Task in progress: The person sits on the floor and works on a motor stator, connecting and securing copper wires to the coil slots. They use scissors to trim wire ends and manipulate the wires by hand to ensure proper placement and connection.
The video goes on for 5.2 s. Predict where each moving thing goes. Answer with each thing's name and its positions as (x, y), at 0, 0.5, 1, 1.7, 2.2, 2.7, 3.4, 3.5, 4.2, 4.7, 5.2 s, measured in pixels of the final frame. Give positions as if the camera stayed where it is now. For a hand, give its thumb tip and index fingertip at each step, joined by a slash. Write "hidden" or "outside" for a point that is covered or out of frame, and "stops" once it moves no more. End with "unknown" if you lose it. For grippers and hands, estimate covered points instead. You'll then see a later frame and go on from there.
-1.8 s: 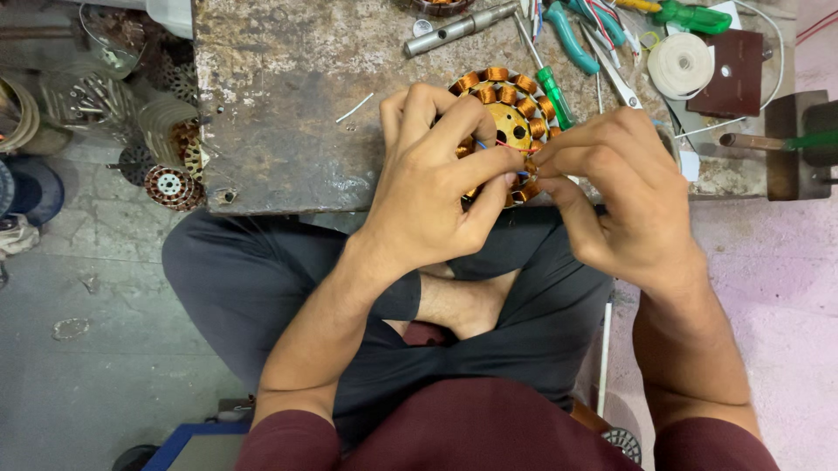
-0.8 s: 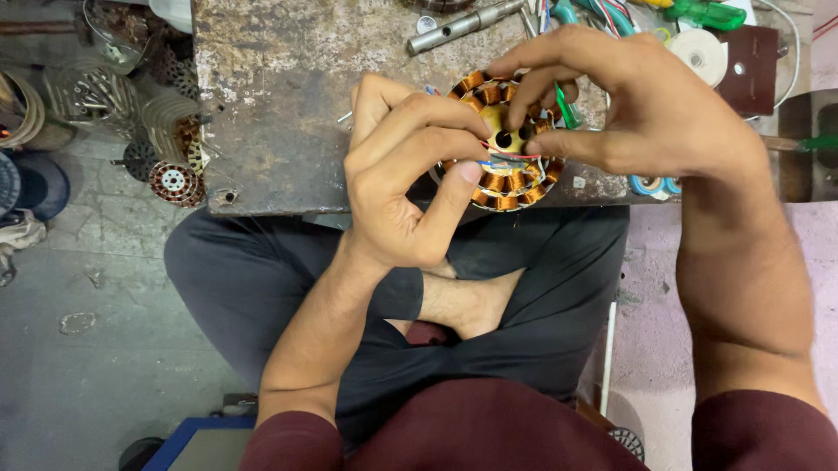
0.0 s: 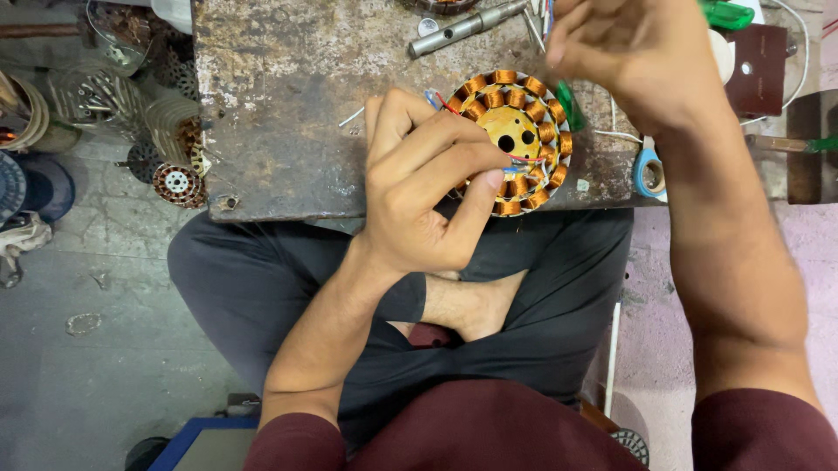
left hand: (498, 173)/(499, 163) (515, 169)/(527, 158) (524, 180)/(529, 165) (523, 181)/(525, 163) (525, 181)/(523, 163) (522, 180)/(519, 160) (522, 176)/(515, 157) (521, 175)/(515, 161) (526, 178)/(519, 162) (521, 178)/(516, 165) (518, 179)/(517, 169)
right hand: (559, 64)/(572, 23) (577, 188)/(559, 171) (569, 177)/(566, 170) (564, 164)/(570, 162) (557, 152)/(555, 152) (553, 180)/(550, 170) (575, 190)/(544, 166) (581, 194)/(553, 171) (545, 150)/(554, 142) (546, 189)/(551, 183) (552, 170)/(555, 163)

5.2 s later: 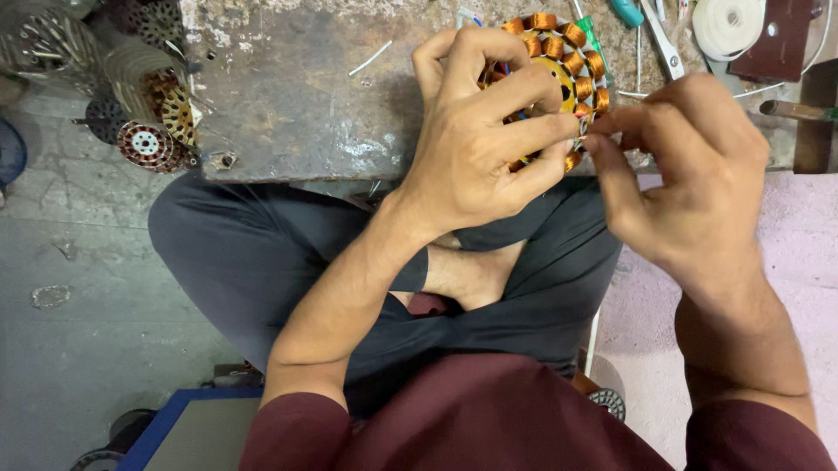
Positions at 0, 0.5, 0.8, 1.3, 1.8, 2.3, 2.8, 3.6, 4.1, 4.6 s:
right hand: (599, 135)/(609, 128) (596, 112)/(610, 109) (594, 162)/(608, 154) (586, 163)/(606, 154) (590, 159)/(610, 151) (590, 151)/(607, 141) (596, 117)/(610, 109) (585, 148)/(600, 130) (600, 115)/(609, 109) (596, 136)/(609, 129)

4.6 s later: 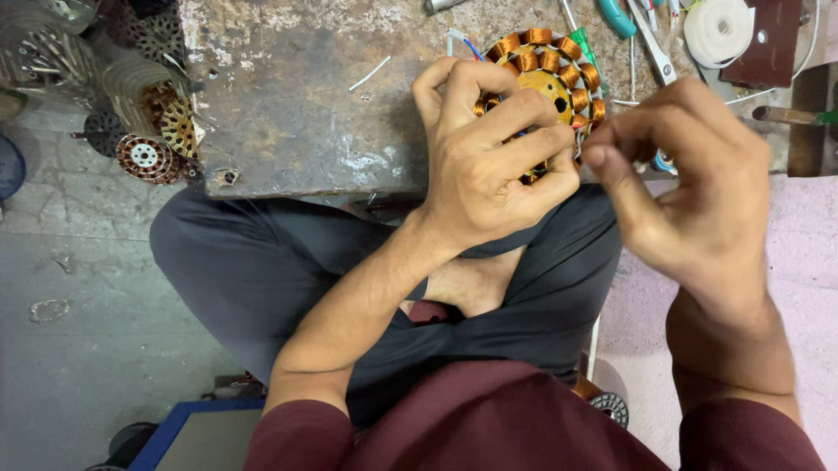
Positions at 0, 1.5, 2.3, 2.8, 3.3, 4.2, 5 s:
copper-wound motor stator with lead wires: (538, 102) (542, 102) (544, 105) (558, 115) stops
blue-handled scissors: (666, 71) (666, 71) (666, 71) (693, 79) (771, 219) (593, 274) (673, 129)
left hand: (566, 154)/(562, 144) (572, 154)/(571, 142) (573, 159)/(576, 147) (584, 166)/(594, 149) (576, 156)/(579, 148) (583, 155)/(590, 141) (459, 110)/(472, 63)
right hand: (592, 151)/(605, 144) (592, 164)/(607, 155) (601, 132)/(614, 129) (687, 151)/(718, 128) (723, 285)/(703, 250) (646, 338)/(568, 346) (668, 190)/(696, 164)

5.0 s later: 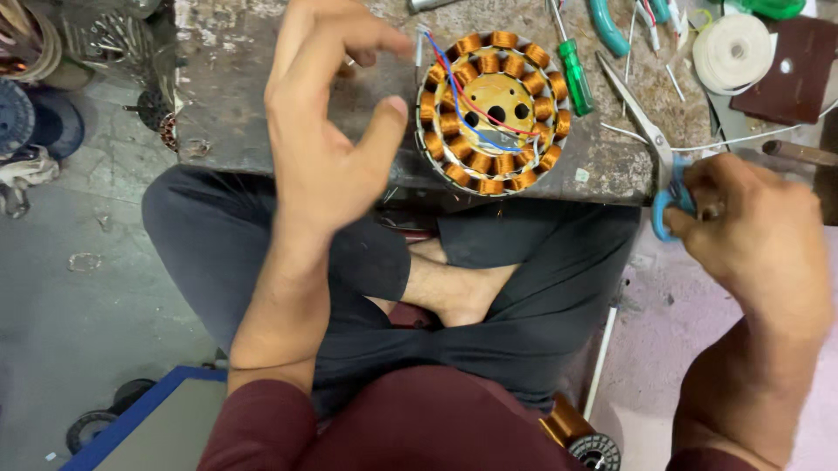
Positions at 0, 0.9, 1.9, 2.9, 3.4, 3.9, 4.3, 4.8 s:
copper-wound motor stator with lead wires: (494, 113) (497, 117) (477, 145) (506, 130) (511, 128) (503, 124) (498, 125) (493, 124)
left hand: (393, 108)/(392, 61) (408, 101)/(393, 48) (458, 202)/(467, 186) (522, 208)/(527, 192) (514, 200)/(520, 188) (515, 197)/(521, 185) (514, 193)/(516, 178) (512, 195)/(512, 183)
right hand: (662, 208)/(694, 181) (464, 198)/(470, 195) (543, 239)/(569, 212) (552, 173)/(597, 188) (569, 157)/(608, 170) (541, 155)/(595, 176) (548, 152)/(592, 169) (550, 145)/(593, 165)

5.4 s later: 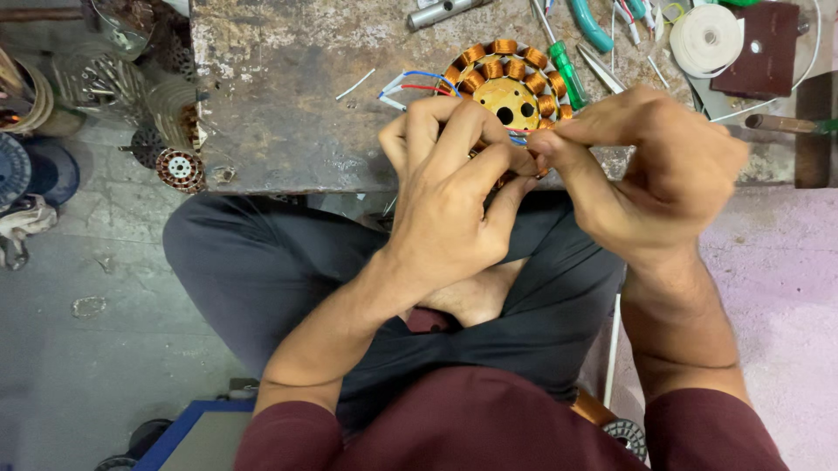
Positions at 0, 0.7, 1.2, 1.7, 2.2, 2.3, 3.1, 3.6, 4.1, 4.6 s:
right hand: (550, 137)/(594, 131) (556, 152)/(566, 150) (546, 187)/(553, 175) (564, 201)/(551, 181) (569, 205)/(556, 182) (569, 207)/(557, 183) (567, 201)/(554, 181) (569, 202)/(554, 184) (545, 197)/(554, 186) (551, 161)/(560, 146)

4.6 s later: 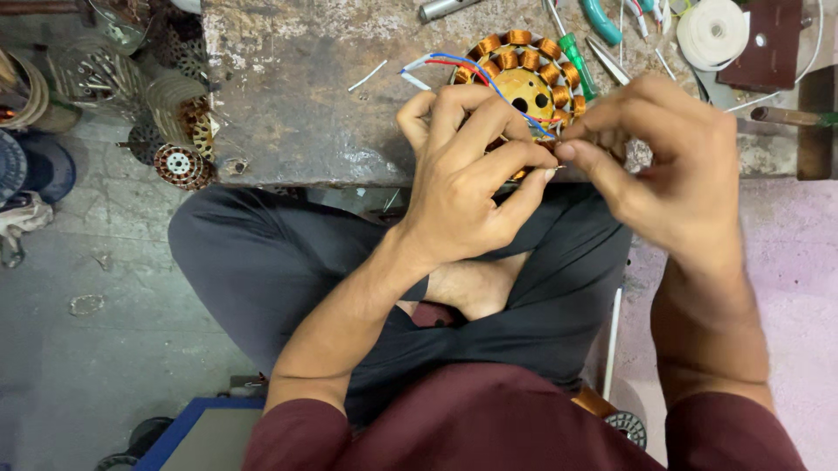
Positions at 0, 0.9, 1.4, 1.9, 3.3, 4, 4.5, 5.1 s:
right hand: (566, 146)/(577, 129) (565, 175)/(572, 168) (567, 153)/(580, 146) (567, 146)/(582, 137) (561, 184)/(577, 172) (569, 166)/(581, 153) (568, 151)/(584, 137) (566, 157)/(580, 146)

